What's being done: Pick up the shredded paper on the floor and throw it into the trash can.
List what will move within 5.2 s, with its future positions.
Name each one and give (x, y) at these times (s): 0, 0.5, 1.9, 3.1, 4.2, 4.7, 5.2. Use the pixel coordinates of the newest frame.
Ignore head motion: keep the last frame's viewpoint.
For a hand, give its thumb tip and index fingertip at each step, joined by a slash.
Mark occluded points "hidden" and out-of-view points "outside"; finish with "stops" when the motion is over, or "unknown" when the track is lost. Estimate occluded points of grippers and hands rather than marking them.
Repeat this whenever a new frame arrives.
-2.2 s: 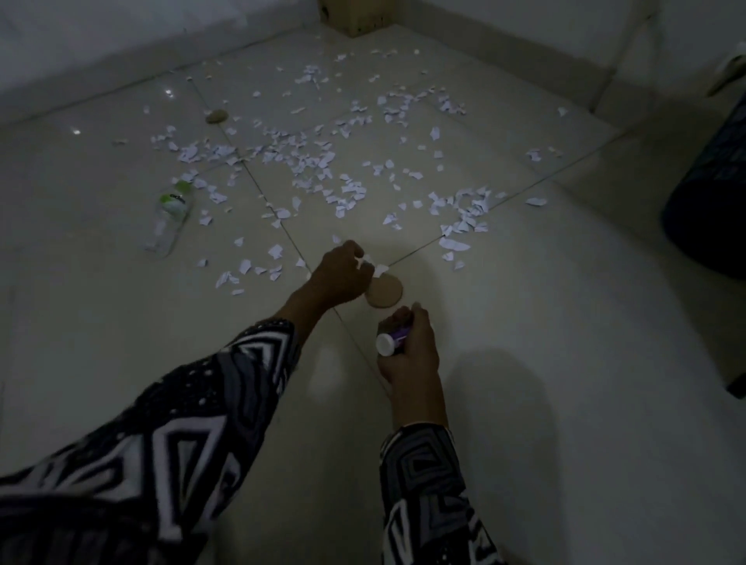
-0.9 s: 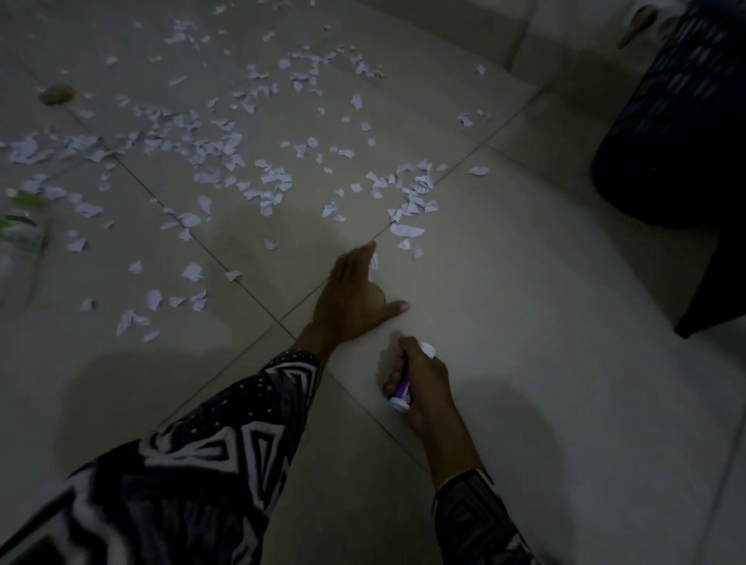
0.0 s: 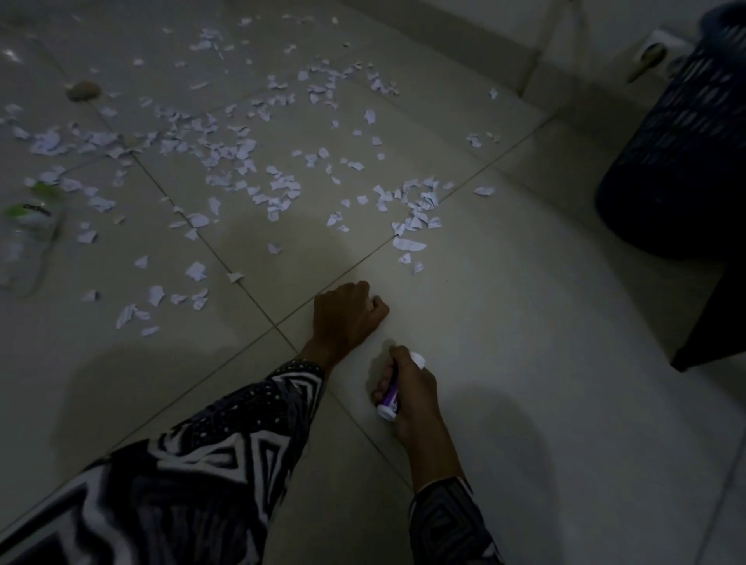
purple and white tube: (396, 389) (398, 390) (322, 379) (498, 90) outside outside outside
left hand: (375, 301)/(359, 308) (308, 275)/(290, 299) (169, 285)/(161, 298) (405, 17)/(360, 71) outside outside outside
right hand: (392, 352)/(390, 369) (388, 353)/(391, 372) (303, 346)/(301, 366) (468, 107)/(493, 135) outside outside outside

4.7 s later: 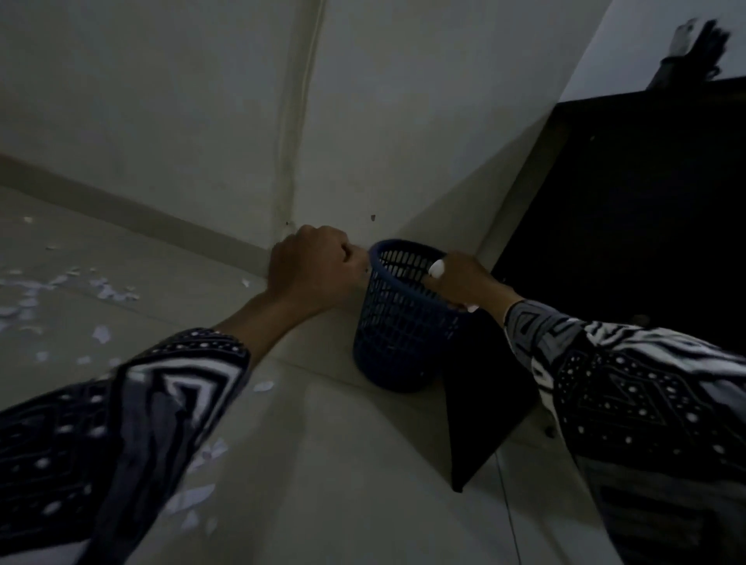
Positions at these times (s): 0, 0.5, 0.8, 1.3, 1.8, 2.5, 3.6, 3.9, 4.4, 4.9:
purple and white tube: (439, 271) (437, 266) (420, 280) hidden hidden hidden hidden hidden hidden hidden
left hand: (350, 250)/(328, 272) (374, 244)/(365, 265) (389, 227)/(381, 247) (401, 211)/(392, 235) (427, 227)/(417, 243) (431, 261)/(422, 276) (431, 266)/(422, 261) (412, 247)/(410, 223) (307, 213)/(296, 180) (226, 239)/(203, 197)
right hand: (423, 280)/(439, 289) (428, 271)/(434, 272) (409, 289)/(423, 279) (423, 298)/(424, 298) (431, 284)/(439, 297) (451, 271)/(454, 278) (450, 271)/(459, 280) (430, 251)/(425, 244) (301, 243)/(305, 220) (217, 259)/(221, 216)

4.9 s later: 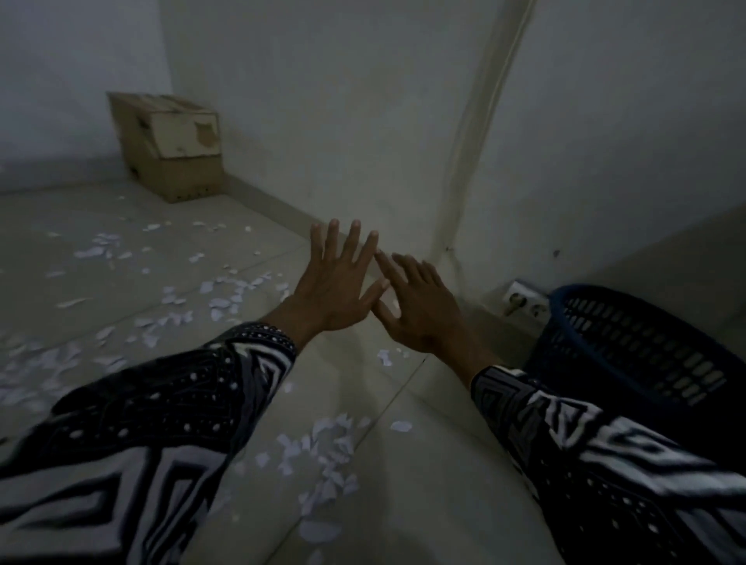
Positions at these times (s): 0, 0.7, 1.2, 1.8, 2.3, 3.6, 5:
pile of white paper shreds: (325, 460) (325, 460) (320, 467) (335, 433) (334, 434) (268, 479) (278, 484)
left hand: (386, 279)/(371, 232) (340, 475)/(308, 420) (348, 525)/(306, 459) (336, 448)/(313, 405) (319, 457)/(301, 429) (275, 490)/(255, 469) (303, 492)/(263, 446)
right hand: (374, 298)/(384, 252) (359, 445)/(384, 399) (319, 436)/(335, 396) (383, 353)/(390, 346) (356, 383)/(351, 384) (295, 442)/(301, 444) (301, 435)/(309, 441)

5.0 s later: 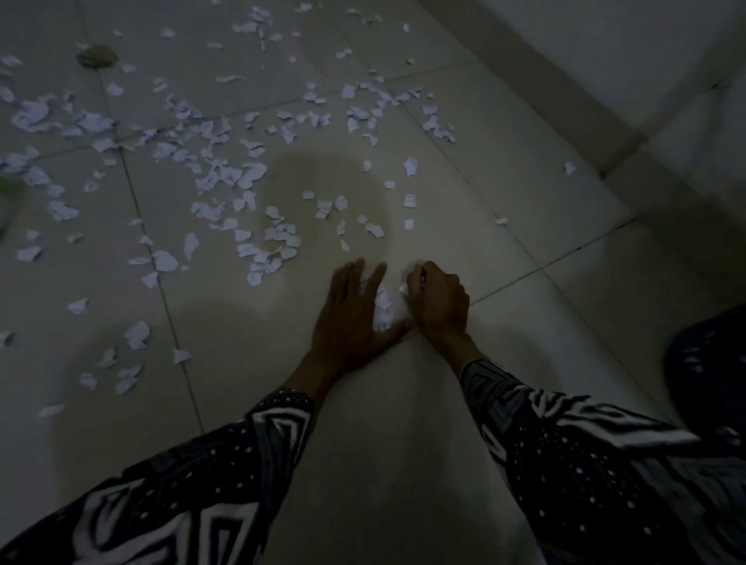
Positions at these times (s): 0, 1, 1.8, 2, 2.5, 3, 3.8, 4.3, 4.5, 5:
pile of white paper shreds: (384, 306) hidden (363, 275) (361, 269) (541, 138) outside outside outside outside outside
left hand: (407, 322)/(378, 267) (379, 272)/(366, 290) (370, 273)/(361, 291) (372, 270)/(361, 289) (579, 126)/(549, 148) outside outside outside outside outside
right hand: (418, 271)/(423, 280) (399, 270)/(405, 288) (443, 287)/(448, 310) (467, 286)/(469, 311) (651, 189)/(641, 236) outside outside outside outside outside

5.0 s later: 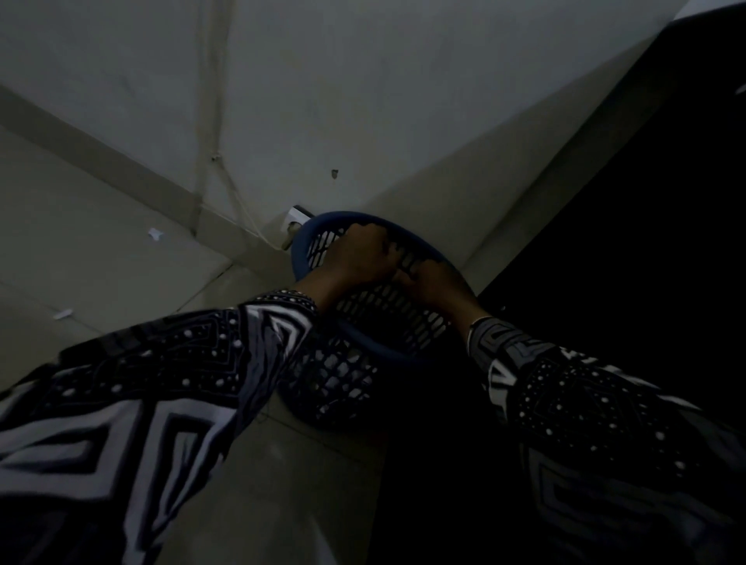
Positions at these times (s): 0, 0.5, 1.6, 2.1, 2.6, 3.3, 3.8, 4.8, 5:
few white paper scraps: outside outside outside outside outside (25, 453) (59, 428) hidden hidden
left hand: (390, 249)/(373, 260) (392, 230)/(373, 258) (113, 243)/(111, 225) outside outside outside outside outside outside
right hand: (396, 272)/(418, 292) (398, 274)/(419, 295) (163, 267)/(180, 290) (192, 393)/(209, 355) (200, 403)/(194, 404) (70, 448)/(69, 452) (24, 447)/(2, 453) outside outside

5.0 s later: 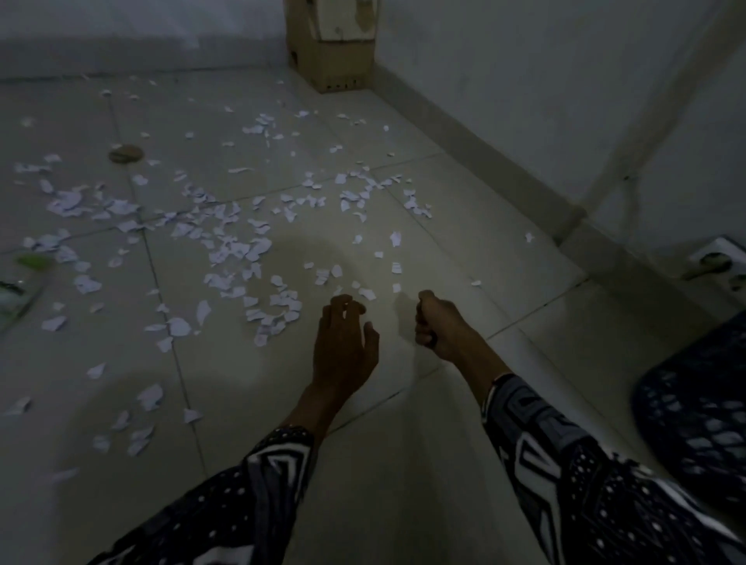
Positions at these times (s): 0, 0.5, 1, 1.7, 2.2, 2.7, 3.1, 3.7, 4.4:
small bunch of white paper shreds: (136, 422) (136, 422) (136, 422) hidden hidden hidden (94, 426) hidden hidden
left hand: (368, 326)/(363, 313) (312, 304)/(298, 288) (175, 405)/(66, 412) (217, 384)/(131, 370) (181, 379)/(177, 396) (117, 367)/(138, 384) (98, 408)/(77, 430) (56, 404)/(72, 414) (39, 375)/outside
right hand: (422, 298)/(424, 311) (343, 294)/(331, 313) (221, 340)/(220, 372) (250, 333)/(250, 351) (251, 334)/(253, 351) (253, 336)/(255, 353) (241, 346)/(246, 363) stops

